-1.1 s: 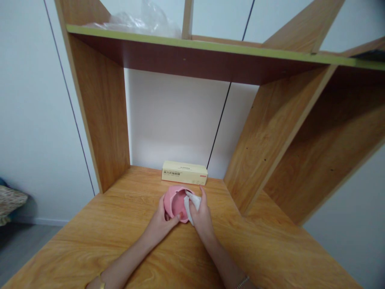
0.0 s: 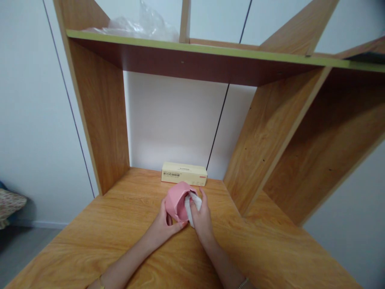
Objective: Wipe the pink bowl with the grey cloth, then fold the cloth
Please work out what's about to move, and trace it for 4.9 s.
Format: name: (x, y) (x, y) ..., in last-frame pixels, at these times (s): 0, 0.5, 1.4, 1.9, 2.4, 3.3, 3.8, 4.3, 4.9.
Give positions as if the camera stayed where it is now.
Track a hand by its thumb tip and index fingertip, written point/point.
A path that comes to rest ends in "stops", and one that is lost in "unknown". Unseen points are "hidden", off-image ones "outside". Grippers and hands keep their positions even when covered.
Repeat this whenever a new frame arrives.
left hand: (185, 219)/(174, 196) (171, 215)/(168, 195) (178, 211)/(168, 193) (177, 215)/(170, 195) (178, 212)/(167, 192) (174, 212)/(165, 189) (175, 216)/(169, 192) (171, 219)/(170, 192) (183, 216)/(169, 192)

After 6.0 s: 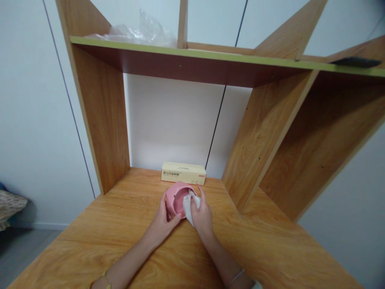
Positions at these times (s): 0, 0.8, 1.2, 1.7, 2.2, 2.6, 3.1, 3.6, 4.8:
pink bowl: (179, 200) (177, 200) (178, 201) (178, 199) (178, 202) (176, 201) (174, 200) (163, 193) (213, 199)
light grey cloth: (190, 206) (188, 206) (188, 206) (189, 206) (192, 206) (189, 208) (189, 205) (192, 208) (185, 214)
left hand: (180, 211)/(169, 191) (174, 211)/(166, 189) (178, 209)/(167, 190) (181, 211)/(168, 188) (177, 217)/(173, 188) (176, 211)/(166, 187) (178, 211)/(169, 196) (161, 196)/(161, 200) (165, 208)/(171, 204)
right hand: (194, 201)/(198, 186) (190, 199)/(199, 186) (192, 201)/(198, 186) (193, 200)/(199, 186) (192, 199)/(202, 184) (194, 199)/(200, 184) (192, 198)/(201, 185) (197, 199)/(197, 196) (228, 200)/(223, 197)

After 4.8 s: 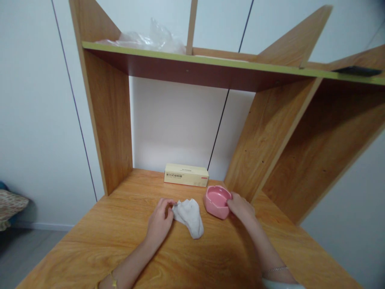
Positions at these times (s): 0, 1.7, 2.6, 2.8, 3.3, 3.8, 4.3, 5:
light grey cloth: (189, 216) (203, 214) (207, 238) (181, 229) (192, 237) (224, 233) stops
left hand: (170, 209)/(175, 207) (174, 219)/(177, 206) (181, 232)/(194, 226) (168, 211)/(174, 211) (173, 215)/(176, 222) (173, 214)/(176, 221) (172, 218)/(176, 223) (170, 217)/(177, 220)
right hand: (231, 203)/(226, 200) (222, 208)/(220, 202) (217, 234)/(220, 232) (190, 238)/(188, 233) (207, 236)/(217, 246) (242, 235)/(248, 237) (191, 227)/(183, 219) (172, 245)/(160, 225)

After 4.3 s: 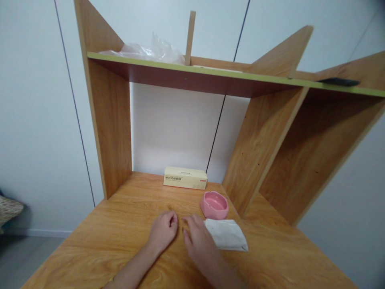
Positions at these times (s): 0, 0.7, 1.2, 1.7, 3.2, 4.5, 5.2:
right hand: (191, 229)/(183, 221) (173, 247)/(160, 228) stops

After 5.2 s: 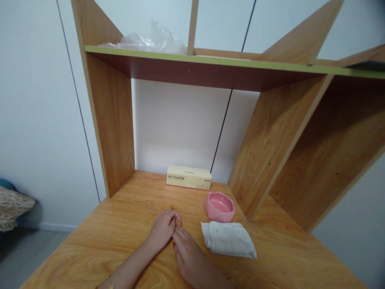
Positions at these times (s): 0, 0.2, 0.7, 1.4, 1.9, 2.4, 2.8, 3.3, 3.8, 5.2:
pink bowl: (220, 207) (220, 207) (220, 207) (220, 207) (220, 207) (220, 207) (220, 207) (220, 207) (220, 207) (158, 198)
left hand: (172, 221)/(180, 226) (172, 221)/(180, 226) (172, 221)/(180, 226) (172, 221)/(179, 226) (172, 221)/(179, 226) (172, 221)/(179, 226) (172, 221)/(179, 226) (172, 221)/(179, 226) (172, 221)/(179, 226) (186, 244)/(193, 249)
right hand: (177, 250)/(164, 229) (178, 250)/(164, 230) (177, 252)/(163, 231) (176, 249)/(163, 232) (176, 248)/(163, 232) (175, 247)/(163, 230) (175, 248)/(163, 231) (176, 249)/(163, 232) (180, 243)/(167, 235) (170, 192)/(169, 193)

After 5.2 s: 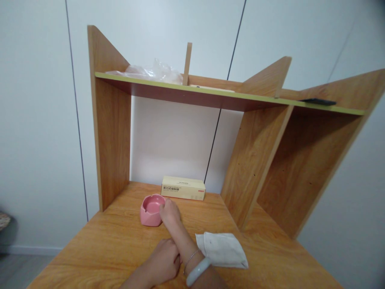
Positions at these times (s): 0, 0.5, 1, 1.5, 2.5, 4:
light grey cloth: (223, 250) (212, 248) (169, 236) (150, 239) stops
left hand: (181, 258)/(188, 263) (185, 269)/(190, 279) unknown
right hand: (165, 204)/(165, 205) (215, 257)/(210, 246) (169, 246)/(164, 238) (177, 229)/(173, 227) (196, 249)/(185, 237) (196, 249)/(185, 238)

